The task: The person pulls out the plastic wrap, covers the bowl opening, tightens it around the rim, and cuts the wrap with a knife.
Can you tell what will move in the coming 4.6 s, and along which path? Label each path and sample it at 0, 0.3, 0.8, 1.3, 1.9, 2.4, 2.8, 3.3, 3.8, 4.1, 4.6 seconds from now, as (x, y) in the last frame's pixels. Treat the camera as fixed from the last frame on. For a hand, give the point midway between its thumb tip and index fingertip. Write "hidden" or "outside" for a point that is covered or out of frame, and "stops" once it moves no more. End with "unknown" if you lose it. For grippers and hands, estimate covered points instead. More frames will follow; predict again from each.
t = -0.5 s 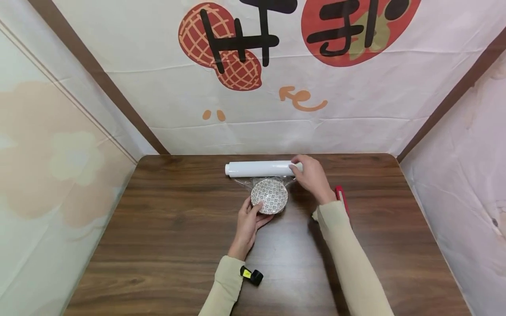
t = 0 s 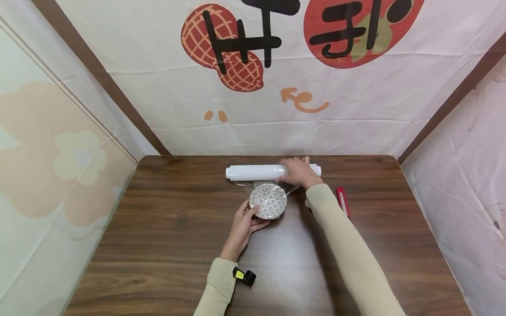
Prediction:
patterned bowl: (268, 201) (268, 202) (258, 209) (250, 209) stops
white plastic wrap roll: (274, 172) (274, 173) (287, 180) (301, 196) (303, 200) stops
clear plastic wrap sheet: (269, 184) (269, 185) (274, 195) (277, 204) stops
left hand: (246, 200) (246, 200) (237, 202) (232, 199) (230, 198) (230, 189) (245, 159) (269, 162) stops
right hand: (267, 172) (268, 172) (282, 186) (292, 198) (295, 204) (294, 203) (294, 203) (294, 203) (297, 201) (325, 201) (334, 207)

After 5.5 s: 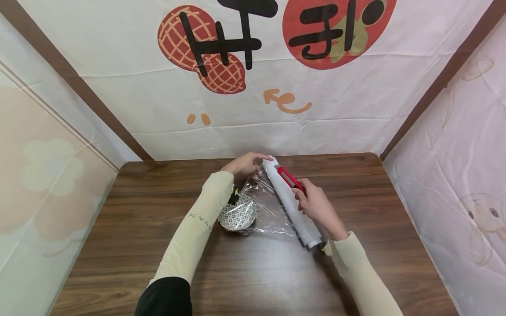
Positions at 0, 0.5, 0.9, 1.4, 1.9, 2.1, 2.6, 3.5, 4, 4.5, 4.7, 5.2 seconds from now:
red utility knife: (296, 184) (290, 180) (285, 178) (286, 173) (273, 174) (271, 173) (274, 176) (276, 181) (281, 187) (280, 186) stops
right hand: (283, 187) (277, 182) (272, 181) (272, 175) (260, 174) (259, 174) (262, 179) (266, 185) (268, 190) stops

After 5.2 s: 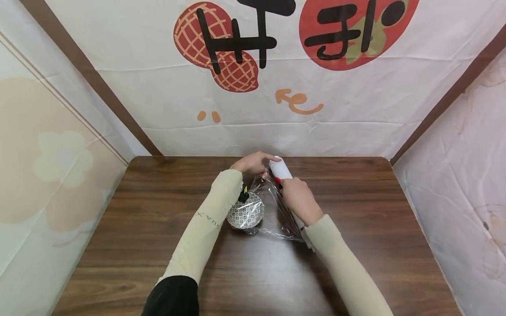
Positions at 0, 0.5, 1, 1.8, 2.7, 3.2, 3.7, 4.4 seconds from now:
red utility knife: (285, 188) (295, 206) (298, 198) (309, 210) (311, 208) (311, 207) (312, 210) (302, 213)
left hand: (260, 166) (259, 165) (268, 171) (270, 169) (284, 186) (284, 190) (281, 188) (280, 186)
right hand: (273, 190) (282, 206) (284, 198) (295, 207) (298, 206) (298, 204) (298, 207) (288, 214)

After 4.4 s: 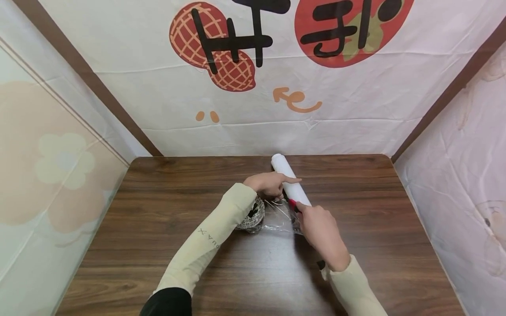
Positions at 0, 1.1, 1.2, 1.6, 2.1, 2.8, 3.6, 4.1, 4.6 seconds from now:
red utility knife: (301, 212) (326, 256) (327, 257) (329, 251) (324, 245) (343, 261) (355, 225) (355, 207) (358, 205)
clear plastic wrap sheet: (274, 213) (277, 212) (277, 213) (263, 187) (265, 192) (264, 190) (268, 201) stops
left hand: (280, 185) (280, 184) (280, 185) (298, 207) (300, 219) (299, 205) (252, 183) (235, 195) (232, 202)
right hand: (287, 213) (313, 258) (315, 259) (315, 250) (310, 242) (332, 269) (344, 227) (346, 214) (346, 207)

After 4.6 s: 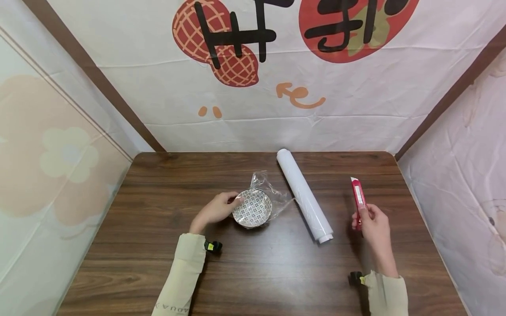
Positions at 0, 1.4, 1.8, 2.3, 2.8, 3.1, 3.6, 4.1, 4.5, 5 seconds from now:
white plastic wrap roll: (304, 195) (304, 195) (305, 195) (326, 200) (340, 195) stops
left hand: (233, 198) (231, 217) (230, 217) (231, 216) (226, 203) (220, 192) (225, 182) (231, 184) (224, 187) (225, 182)
right hand: (348, 205) (329, 207) (307, 220) (338, 229) (344, 218) (306, 206) (272, 198) (274, 196) (284, 194) (273, 194)

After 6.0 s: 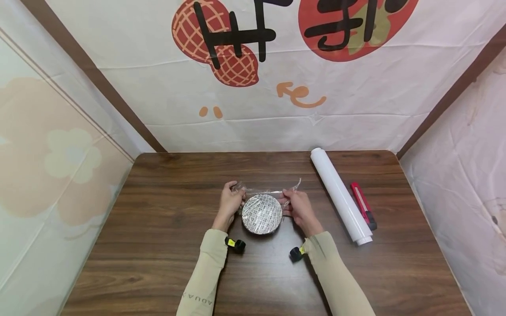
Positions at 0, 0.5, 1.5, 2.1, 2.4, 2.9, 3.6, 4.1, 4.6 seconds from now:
patterned bowl: (262, 214) (262, 214) (264, 207) (266, 205) stops
left hand: (232, 184) (223, 176) (242, 194) (243, 196) (242, 198) (244, 204) (240, 209) (242, 205) (242, 204)
right hand: (271, 193) (279, 186) (258, 208) (263, 205) (264, 205) (266, 209) (264, 214) (266, 207) (270, 207)

